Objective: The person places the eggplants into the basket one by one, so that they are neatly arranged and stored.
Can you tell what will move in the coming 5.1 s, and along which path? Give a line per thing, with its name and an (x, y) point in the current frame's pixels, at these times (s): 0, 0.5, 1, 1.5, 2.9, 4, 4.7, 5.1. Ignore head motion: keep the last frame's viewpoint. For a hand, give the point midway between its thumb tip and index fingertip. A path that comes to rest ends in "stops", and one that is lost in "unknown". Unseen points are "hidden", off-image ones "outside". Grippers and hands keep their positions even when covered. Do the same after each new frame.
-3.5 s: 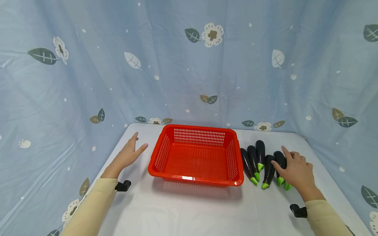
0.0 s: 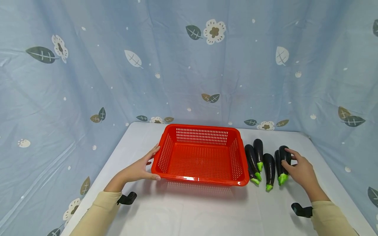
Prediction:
dark purple eggplant with green stem: (285, 161) (277, 159) (268, 158) (260, 154) (238, 145) (222, 140) (212, 142) (206, 144)
right hand: (286, 156) (278, 153) (268, 152) (260, 147) (235, 138) (218, 133) (207, 136) (201, 138)

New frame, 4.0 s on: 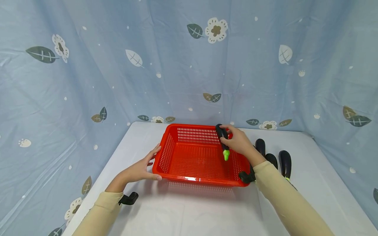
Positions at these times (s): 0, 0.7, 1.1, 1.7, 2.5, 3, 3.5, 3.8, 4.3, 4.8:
dark purple eggplant with green stem: (223, 140) (213, 142) (208, 144) (199, 148) (188, 151) (183, 155) (177, 155) stops
right hand: (220, 133) (208, 136) (202, 138) (192, 142) (181, 146) (178, 149) (178, 149) (179, 149) (182, 147) (186, 146)

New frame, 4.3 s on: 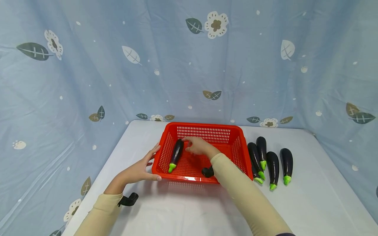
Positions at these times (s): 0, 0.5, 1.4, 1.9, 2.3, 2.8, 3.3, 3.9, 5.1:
right hand: (182, 146) (186, 145) (193, 144) (201, 142) (206, 140) (212, 138) (216, 136) (223, 135) (239, 135)

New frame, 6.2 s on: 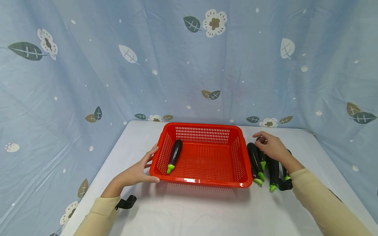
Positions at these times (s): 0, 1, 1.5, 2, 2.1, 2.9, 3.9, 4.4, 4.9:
dark purple eggplant with green stem: (286, 168) (286, 168) (286, 168) (286, 168) (286, 168) (288, 166) (291, 165) (290, 161) (284, 160)
right hand: (255, 140) (272, 146) (279, 148) (285, 151) (285, 152) (285, 157) (287, 154) (286, 150) (280, 148)

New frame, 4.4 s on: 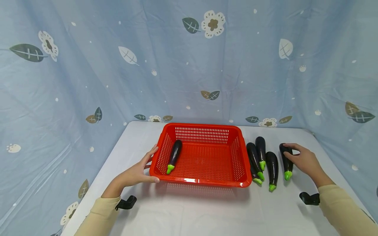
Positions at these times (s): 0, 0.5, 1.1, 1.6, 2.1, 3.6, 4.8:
dark purple eggplant with green stem: (287, 160) (281, 158) (272, 155) (265, 152) (261, 149) (244, 142) (226, 139)
right hand: (285, 150) (279, 147) (270, 144) (264, 141) (259, 139) (239, 132) (219, 129)

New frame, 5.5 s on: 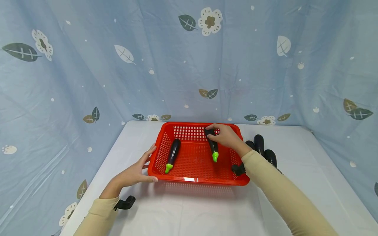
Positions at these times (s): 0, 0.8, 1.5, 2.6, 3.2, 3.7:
dark purple eggplant with green stem: (213, 143) (202, 147) (194, 150) (185, 156) stops
right hand: (206, 134) (195, 138) (186, 142) (183, 146) (188, 143) (193, 141)

